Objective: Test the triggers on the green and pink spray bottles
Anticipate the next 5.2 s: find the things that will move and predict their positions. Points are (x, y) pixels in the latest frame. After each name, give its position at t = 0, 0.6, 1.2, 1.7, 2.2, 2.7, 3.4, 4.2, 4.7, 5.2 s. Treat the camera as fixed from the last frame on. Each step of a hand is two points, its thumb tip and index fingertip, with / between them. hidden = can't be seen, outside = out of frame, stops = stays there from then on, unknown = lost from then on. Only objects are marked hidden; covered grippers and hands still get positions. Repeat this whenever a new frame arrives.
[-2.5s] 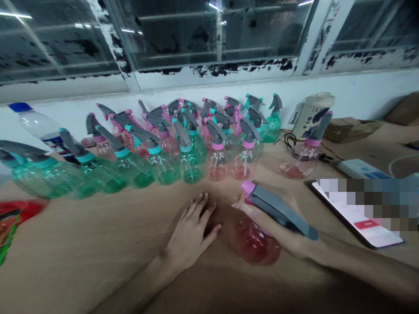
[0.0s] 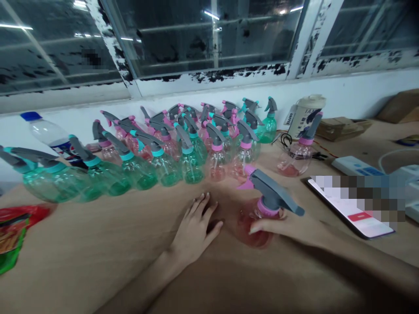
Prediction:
pink spray bottle with grey trigger head: (263, 214) (263, 218) (267, 229) (266, 226) (266, 229) (296, 204) (271, 152) stops
pink spray bottle with grey trigger head: (300, 151) (300, 151) (300, 151) (300, 151) (300, 151) (300, 151) (300, 151) (301, 148) (302, 147) (332, 156)
right hand: (248, 225)/(244, 195) (243, 204)/(239, 183) (245, 212)/(243, 201) (248, 216)/(263, 229) (243, 213)/(246, 204) (278, 184)/(276, 172) (262, 138)/(265, 130) unknown

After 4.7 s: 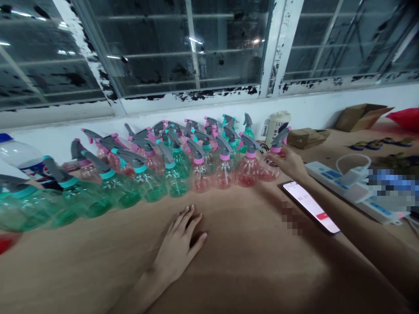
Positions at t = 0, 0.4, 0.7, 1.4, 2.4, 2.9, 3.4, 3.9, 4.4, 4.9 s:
pink spray bottle with grey trigger head: (272, 158) (292, 166) (262, 202) (227, 230) (221, 238) (216, 234) (216, 232) (217, 226) (222, 229) (223, 228)
left hand: (204, 235)/(202, 217) (204, 235)/(202, 217) (204, 235)/(201, 217) (210, 249)/(208, 218) (229, 281)/(217, 225) (224, 267)/(218, 228) (227, 273)/(214, 222) (192, 221)/(190, 208) (193, 222)/(191, 211) (194, 224)/(191, 211)
right hand: (267, 155)/(270, 155) (287, 164)/(287, 160) (266, 209)/(261, 197) (235, 248)/(221, 222) (236, 269)/(218, 195) (208, 238)/(205, 194) (212, 224)/(201, 200) (201, 219)/(202, 210) (205, 218)/(203, 212) (211, 218)/(204, 214)

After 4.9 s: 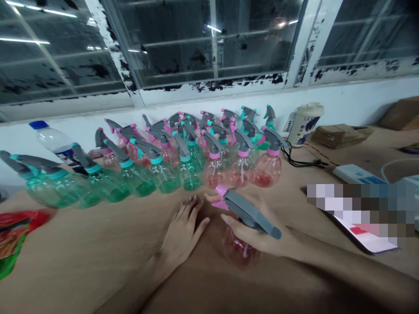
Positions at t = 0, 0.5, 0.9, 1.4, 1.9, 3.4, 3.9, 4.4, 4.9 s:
pink spray bottle with grey trigger head: (245, 233) (249, 226) (247, 221) (246, 221) (249, 223) (250, 228) (246, 230) (245, 228) (253, 234)
right hand: (228, 217)/(220, 212) (227, 210)/(231, 209) (228, 208)/(236, 206) (228, 208)/(229, 203) (228, 211)/(233, 207) (230, 209)/(233, 213) (224, 224)/(218, 203) (220, 226)/(225, 214) (229, 230)/(226, 208)

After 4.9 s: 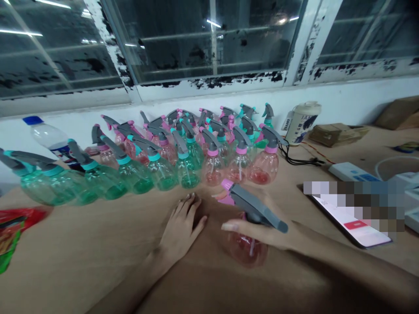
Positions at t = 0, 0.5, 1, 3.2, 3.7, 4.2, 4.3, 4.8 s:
pink spray bottle with grey trigger head: (249, 230) (269, 223) (315, 148) (292, 157) stops
green spray bottle with grey trigger head: (28, 177) (28, 177) (28, 177) (23, 189) outside hidden (175, 241) (224, 223)
left hand: (204, 216)/(201, 202) (204, 215)/(201, 201) (204, 216)/(201, 203) (50, 183)/(47, 180) outside (198, 235)/(185, 213) (225, 233)/(209, 203) (258, 249)/(227, 204)
right hand: (226, 226)/(223, 205) (254, 218)/(253, 214) (315, 130)/(317, 137) unknown

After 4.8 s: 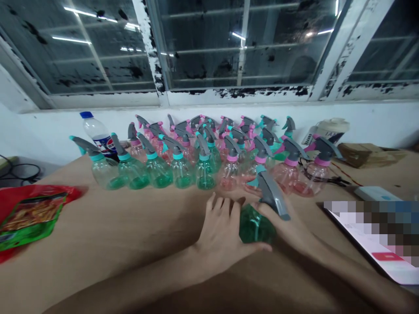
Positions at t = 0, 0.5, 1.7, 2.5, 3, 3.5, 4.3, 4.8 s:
green spray bottle with grey trigger head: (260, 215) (254, 214) (251, 214) (258, 214) (257, 214) (257, 213) (258, 217) (258, 217)
left hand: (274, 256)/(244, 207) (215, 223)/(217, 210) (214, 224)/(219, 217) (215, 224)/(218, 216) (215, 224)/(219, 214) stops
right hand: (253, 201)/(252, 185) (250, 201)/(244, 195) (245, 196)/(238, 184) (246, 196)/(248, 202) (240, 207)/(243, 175) (239, 203)/(239, 193) (238, 209)/(237, 185) (241, 204)/(238, 197)

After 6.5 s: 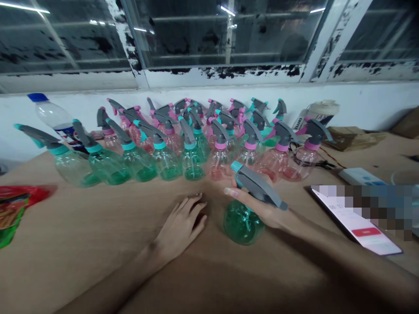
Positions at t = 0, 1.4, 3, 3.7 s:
green spray bottle with grey trigger head: (247, 210) (244, 213) (23, 168) (36, 168)
left hand: (203, 216)/(207, 206) (207, 221)/(210, 205) (39, 165)/(19, 164) (44, 179)/(23, 172)
right hand: (227, 193)/(232, 194) (221, 204)/(218, 184) (194, 233)/(190, 217) (206, 230)/(203, 215)

